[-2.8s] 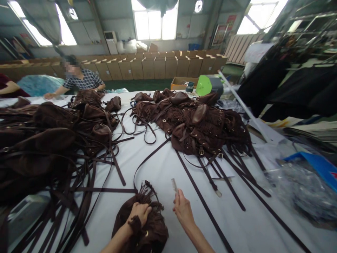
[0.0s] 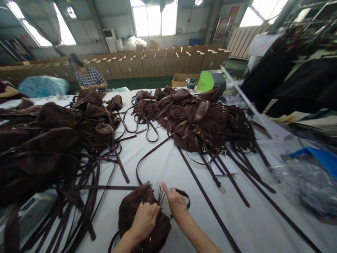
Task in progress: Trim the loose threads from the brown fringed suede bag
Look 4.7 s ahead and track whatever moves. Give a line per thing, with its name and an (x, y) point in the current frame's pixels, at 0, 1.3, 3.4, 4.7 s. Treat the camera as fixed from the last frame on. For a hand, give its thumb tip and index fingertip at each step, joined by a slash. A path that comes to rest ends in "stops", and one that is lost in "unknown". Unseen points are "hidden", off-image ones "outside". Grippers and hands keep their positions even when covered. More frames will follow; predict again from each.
brown fringed suede bag: (142, 218) (132, 218) (141, 216) (138, 220)
small metal thread snips: (161, 186) (156, 195) (163, 204) (167, 211)
left hand: (158, 205)/(159, 214) (147, 197)/(148, 194) (142, 235)/(146, 233) (148, 213)/(149, 225)
right hand: (173, 196)/(162, 183) (163, 209)/(158, 196) (169, 213)/(166, 204) (175, 222)/(170, 213)

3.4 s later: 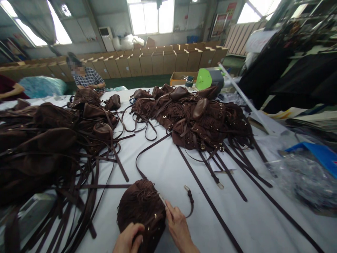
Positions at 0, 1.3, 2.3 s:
brown fringed suede bag: (141, 213) (138, 217) (150, 211)
small metal thread snips: (163, 200) (166, 207) (173, 185)
left hand: (142, 231)/(145, 229) (147, 210)/(149, 221) (139, 218)/(141, 221)
right hand: (168, 209)/(165, 200) (174, 218)/(169, 209) (186, 195)/(177, 184)

